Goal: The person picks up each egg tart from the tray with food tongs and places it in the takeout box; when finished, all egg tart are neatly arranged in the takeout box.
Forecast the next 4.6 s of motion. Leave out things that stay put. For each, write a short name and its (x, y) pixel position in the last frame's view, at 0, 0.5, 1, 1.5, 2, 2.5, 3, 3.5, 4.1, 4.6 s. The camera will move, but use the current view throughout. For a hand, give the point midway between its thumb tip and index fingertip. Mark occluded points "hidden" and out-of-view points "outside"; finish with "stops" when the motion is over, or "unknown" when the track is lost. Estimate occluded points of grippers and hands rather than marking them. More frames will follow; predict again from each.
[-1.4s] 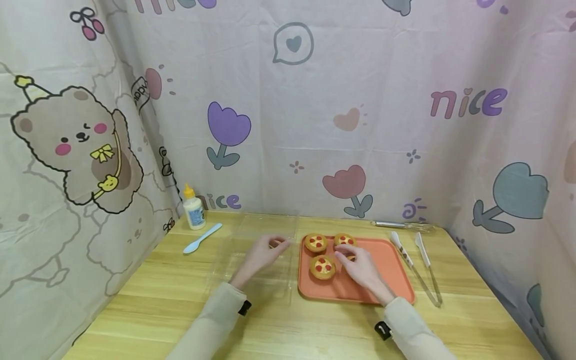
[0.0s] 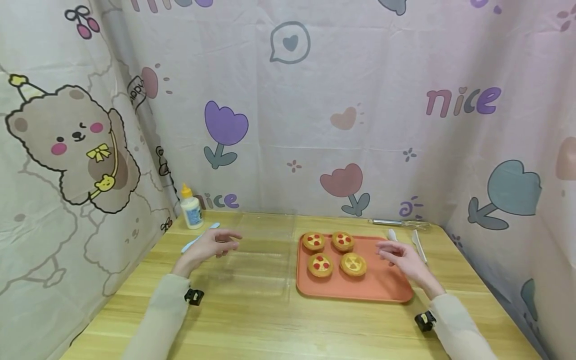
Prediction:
white-tipped metal food tongs: (416, 253) (416, 253) (416, 253) (416, 253) (416, 261) (417, 256) (410, 252) (403, 249) (396, 251) (392, 248)
left hand: (232, 242) (213, 244) (212, 252) stops
right hand: (375, 251) (400, 261) (416, 270) (416, 275) (415, 276) (415, 275) (409, 266) (406, 259) (403, 260) (400, 257)

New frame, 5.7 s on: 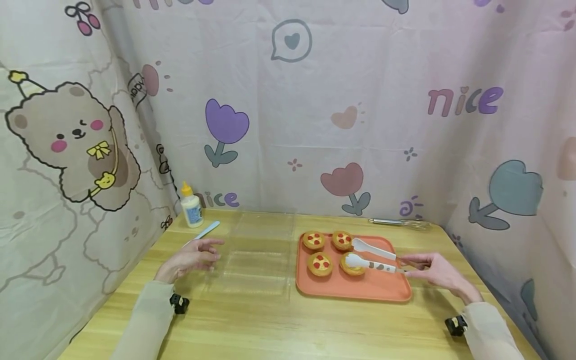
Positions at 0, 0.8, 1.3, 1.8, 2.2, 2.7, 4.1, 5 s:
white-tipped metal food tongs: (390, 262) (388, 268) (387, 266) (384, 259) (379, 254) (366, 251) (330, 249) (301, 246)
egg tart with yellow topping: (353, 264) (353, 264) (353, 262) (349, 250) (344, 244) (333, 241) (298, 240) (269, 238)
right hand: (400, 269) (399, 274) (398, 271) (395, 266) (390, 263) (376, 259) (339, 257) (307, 252)

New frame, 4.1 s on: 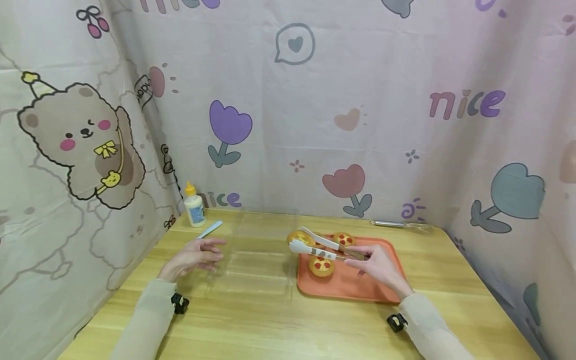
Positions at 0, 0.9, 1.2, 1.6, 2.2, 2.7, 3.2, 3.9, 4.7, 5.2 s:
white-tipped metal food tongs: (331, 250) (302, 246) (295, 246) (292, 247) (283, 252) (276, 255) stops
egg tart with yellow topping: (300, 240) (271, 238) (264, 240) (261, 242) (253, 249) (247, 254) (247, 255) (249, 256) (244, 254) (244, 255)
right hand: (340, 258) (308, 252) (301, 254) (296, 253) (287, 256) (279, 258) stops

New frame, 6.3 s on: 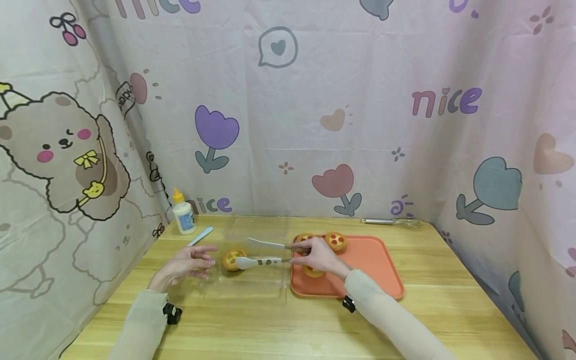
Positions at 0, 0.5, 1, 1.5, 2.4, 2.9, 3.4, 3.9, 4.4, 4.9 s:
white-tipped metal food tongs: (279, 253) (291, 252) (312, 249) (333, 245) (348, 260) (349, 263) (348, 263) (345, 257) (340, 255) (330, 254)
egg tart with red topping: (312, 271) (312, 271) (312, 271) (312, 271) (312, 271) (312, 271) (314, 264) (309, 258) (304, 253) (295, 254)
right hand: (283, 257) (297, 257) (320, 254) (341, 251) (357, 264) (358, 267) (356, 266) (355, 261) (349, 259) (339, 259)

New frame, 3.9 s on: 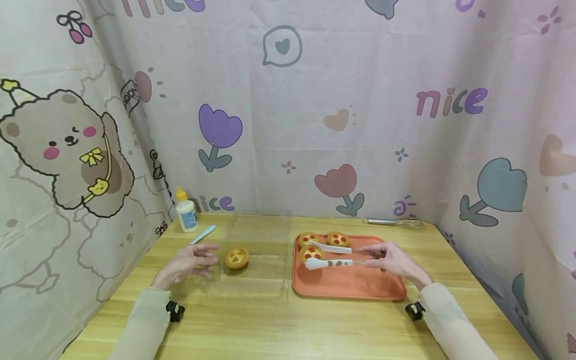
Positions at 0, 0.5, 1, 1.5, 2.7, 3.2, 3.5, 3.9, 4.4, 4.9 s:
white-tipped metal food tongs: (347, 257) (343, 254) (332, 253) (324, 250) (290, 261) (284, 264) (281, 267) (279, 267) (281, 265) (286, 261)
egg tart with red topping: (312, 257) (308, 252) (298, 252) (290, 247) (257, 266) (251, 271) (248, 275) stops
right hand: (357, 261) (351, 259) (341, 259) (333, 255) (295, 264) (289, 267) (285, 268) (283, 268) (285, 266) (291, 263)

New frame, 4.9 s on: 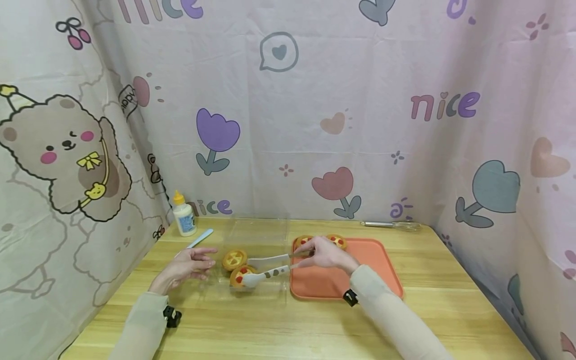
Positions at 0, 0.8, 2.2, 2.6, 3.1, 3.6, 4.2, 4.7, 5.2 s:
white-tipped metal food tongs: (284, 263) (274, 267) (308, 256) (319, 248) (342, 245) (355, 248) (365, 245) (363, 248) (363, 249)
right hand: (288, 265) (280, 267) (314, 259) (327, 252) (351, 249) (365, 252) (374, 249) (372, 254) (371, 255)

